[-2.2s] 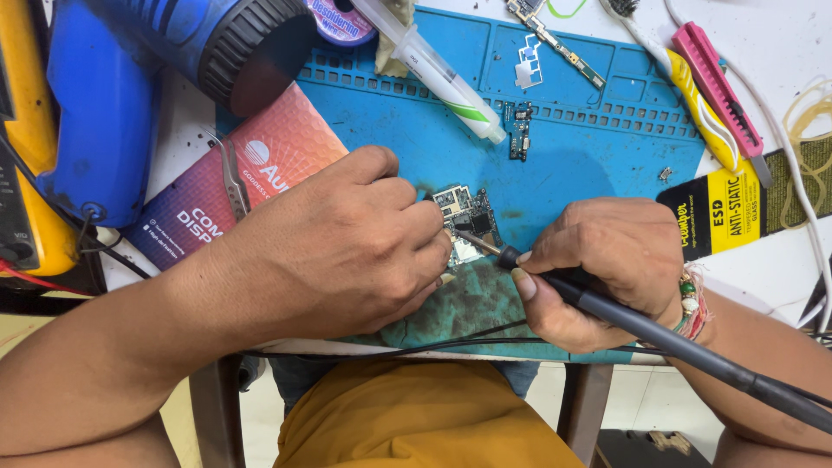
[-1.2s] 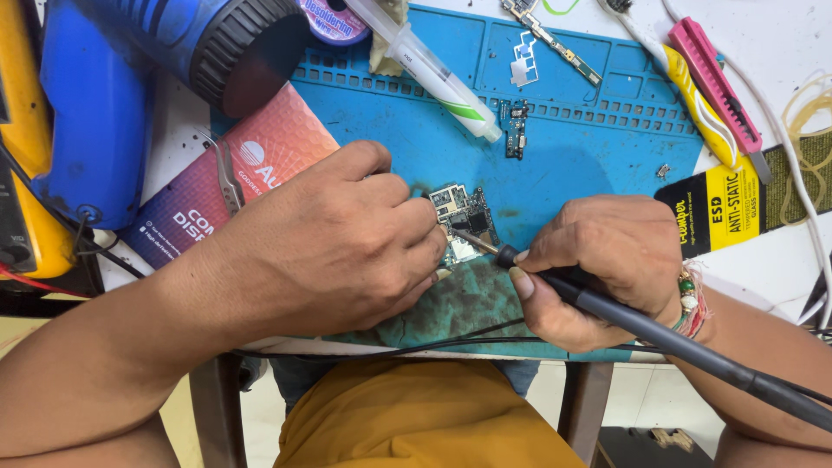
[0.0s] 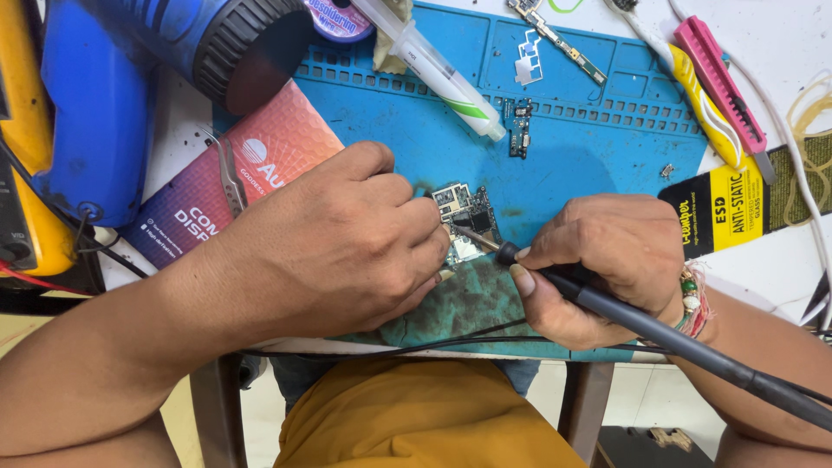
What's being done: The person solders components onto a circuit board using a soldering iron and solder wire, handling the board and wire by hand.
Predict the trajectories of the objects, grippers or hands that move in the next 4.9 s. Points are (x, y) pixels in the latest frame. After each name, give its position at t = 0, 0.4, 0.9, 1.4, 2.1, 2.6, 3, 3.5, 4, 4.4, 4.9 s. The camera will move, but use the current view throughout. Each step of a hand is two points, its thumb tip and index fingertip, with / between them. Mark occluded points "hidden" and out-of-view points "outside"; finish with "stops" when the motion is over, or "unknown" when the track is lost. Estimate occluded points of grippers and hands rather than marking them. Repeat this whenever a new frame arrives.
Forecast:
soldering iron: (637, 321) (637, 319) (648, 315) (666, 306) (680, 300) (675, 284) (648, 302) (600, 351) (641, 331) (645, 317) (647, 316)
phone circuit board: (465, 222) (466, 222) (466, 227) (466, 241) (448, 228) (452, 231) (459, 228) (459, 234) (467, 236) (468, 230) (455, 228)
left hand: (433, 267)/(399, 255) (432, 267)/(398, 255) (425, 271)/(406, 252) (405, 270)/(473, 206) (426, 266)/(433, 204) (424, 278)/(443, 197) (418, 279)/(417, 209) (415, 283)/(429, 199) (436, 285)/(436, 202) (428, 274)/(417, 212) (434, 281)/(421, 198)
right hand: (523, 267)/(536, 257) (526, 262)/(540, 253) (544, 256)/(559, 246) (562, 239)/(589, 233) (578, 226)/(601, 224) (571, 212)/(594, 212) (549, 236)/(564, 219) (536, 272)/(517, 260) (540, 248)/(557, 242) (553, 234)/(579, 224) (564, 242)/(584, 237)

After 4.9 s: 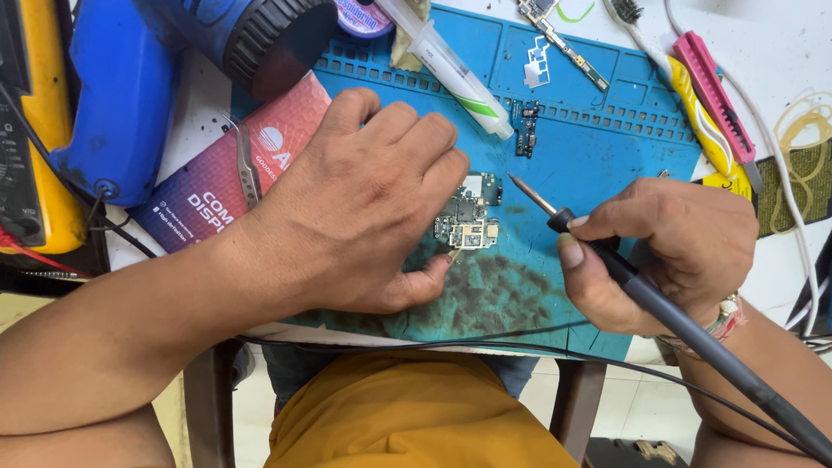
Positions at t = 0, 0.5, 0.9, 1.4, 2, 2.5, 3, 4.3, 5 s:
soldering iron: (654, 303) (630, 308) (639, 301) (636, 313) (631, 313) stops
left hand: (443, 266)/(435, 181) (449, 264)/(431, 175) (432, 264)/(415, 175) (437, 255)/(422, 222) (437, 243)/(411, 227) (437, 246)/(408, 227) (428, 240)/(407, 229) (439, 244)/(409, 230) (438, 249)/(409, 232)
right hand: (573, 231)/(593, 226) (537, 242)/(557, 226) (545, 242)/(571, 227) (534, 256)/(556, 244) (522, 260)/(546, 246) stops

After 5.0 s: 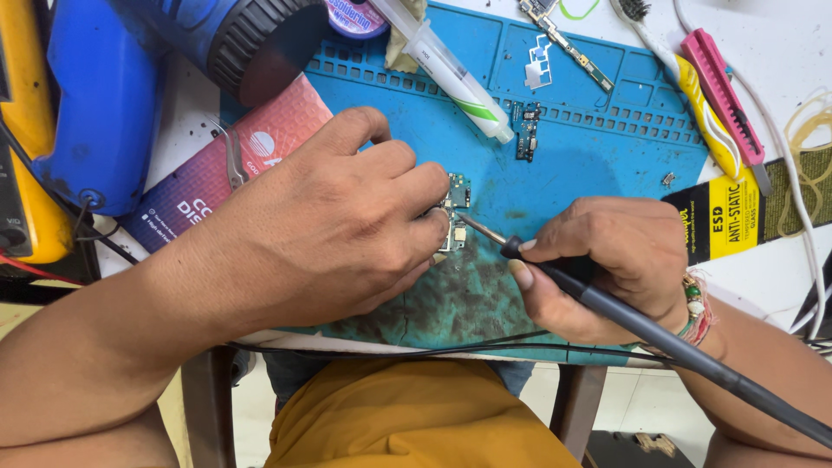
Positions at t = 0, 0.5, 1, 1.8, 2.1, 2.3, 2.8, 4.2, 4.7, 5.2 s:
soldering iron: (627, 316) (635, 328) (647, 335) (619, 331) (612, 330) (608, 330) stops
phone circuit board: (449, 213) (444, 222) (434, 243) (425, 232) stops
left hand: (432, 254)/(403, 237) (421, 267)/(434, 197) (422, 284)/(415, 211) (415, 278)/(419, 242) stops
right hand: (519, 261)/(539, 251) (526, 268)/(546, 259) (530, 268)/(549, 263) (509, 283)/(523, 269) (503, 284)/(517, 271) stops

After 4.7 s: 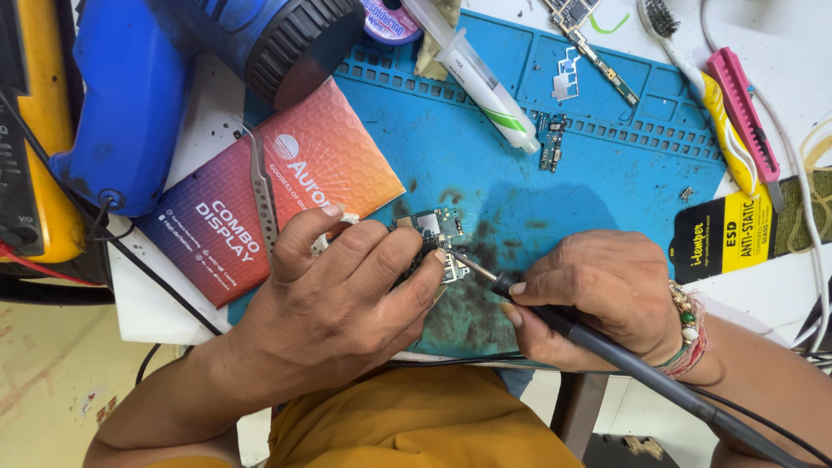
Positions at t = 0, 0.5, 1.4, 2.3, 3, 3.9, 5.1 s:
soldering iron: (616, 355) (616, 355) (615, 354) (615, 354) (614, 354) (614, 353) (655, 329)
phone circuit board: (435, 244) (435, 245) (435, 243) (434, 246) (434, 246) (435, 244) (441, 281)
right hand: (511, 299)/(524, 289) (509, 299)/(525, 289) (510, 300)/(523, 288) (509, 301)/(523, 288) (507, 301)/(521, 288) (507, 298)/(522, 285) (549, 249)/(578, 232)

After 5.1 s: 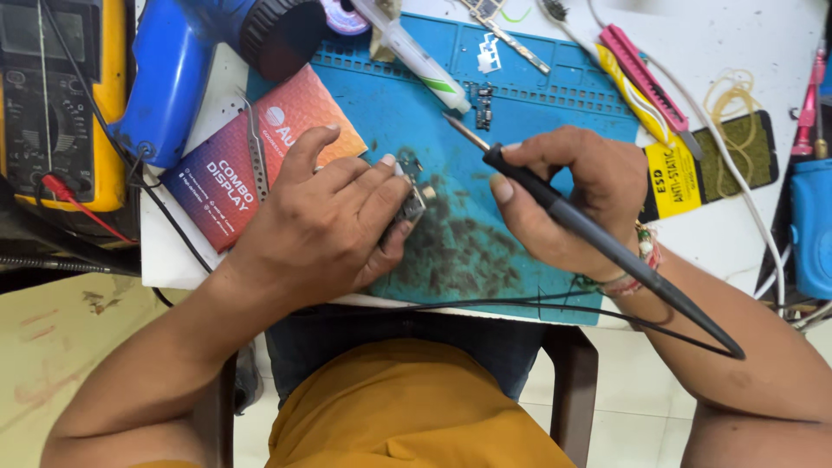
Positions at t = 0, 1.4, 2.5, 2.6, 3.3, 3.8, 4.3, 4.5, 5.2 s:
soldering iron: (591, 231) (616, 230) (610, 230) (608, 230) (612, 241) (604, 251) (607, 253) (601, 250) (584, 233)
phone circuit board: (410, 195) (458, 185) (458, 185) (458, 185) (458, 185) (458, 185) (458, 185) (458, 185) (427, 164)
red Combo Display packet: (256, 153) (256, 153) (226, 144) (191, 154) (184, 260) (170, 182) stops
curved metal tweezers: (256, 153) (349, 134) (375, 112) (372, 118) (405, 77) stops
white folding magnifier loupe: hidden (330, 176) (401, 69) (389, 66) (377, 83) stops
left hand: (405, 225)/(400, 181) (351, 160)/(331, 140) (368, 154)/(374, 63) (354, 160)/(363, 70) (263, 155)/(201, 153) (311, 214)/(277, 147) (405, 140)/(404, 108) (398, 196)/(395, 133) (397, 205)/(400, 154)
right hand: (500, 177)/(518, 154) (525, 149)/(546, 125) (525, 155)/(552, 133) (526, 153)/(553, 132) (522, 164)/(546, 144) (509, 180)/(529, 166) (511, 207)/(522, 201) (504, 212)/(513, 204) (502, 206)/(509, 198)

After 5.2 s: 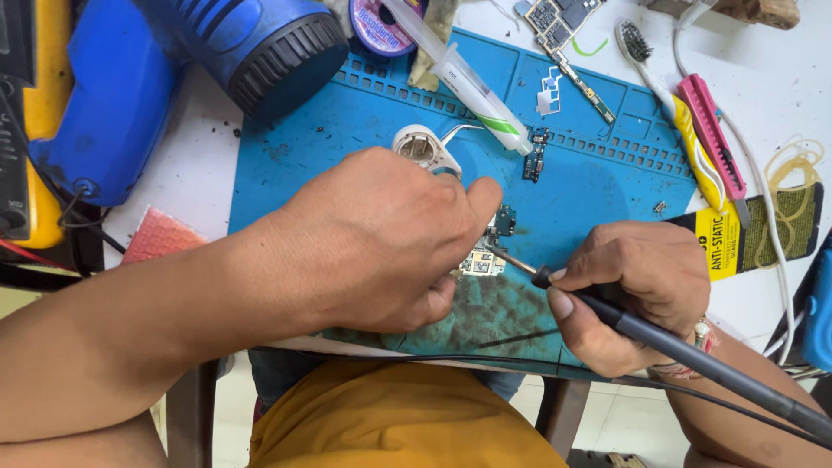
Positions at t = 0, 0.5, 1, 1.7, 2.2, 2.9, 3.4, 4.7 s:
soldering iron: (660, 339) (655, 350) (680, 332) (668, 332) (664, 333) (655, 333) (656, 330) (663, 334)
phone circuit board: (486, 242) (492, 239) (496, 244) (489, 230) (487, 211) (492, 215) (494, 215) (493, 228)
left hand: (440, 273)/(449, 218) (455, 271)/(451, 216) (466, 279)/(447, 224) (447, 272)/(439, 224) (436, 267)/(446, 229) (435, 264)/(433, 250) (439, 264)/(431, 250) (447, 276)/(438, 227)
right hand: (560, 286)/(571, 280) (557, 298)/(570, 287) (591, 274)/(605, 264) (569, 278)/(585, 271) (565, 281)/(581, 272) (556, 275)/(571, 269) (556, 276)/(571, 267) (562, 275)/(578, 269)

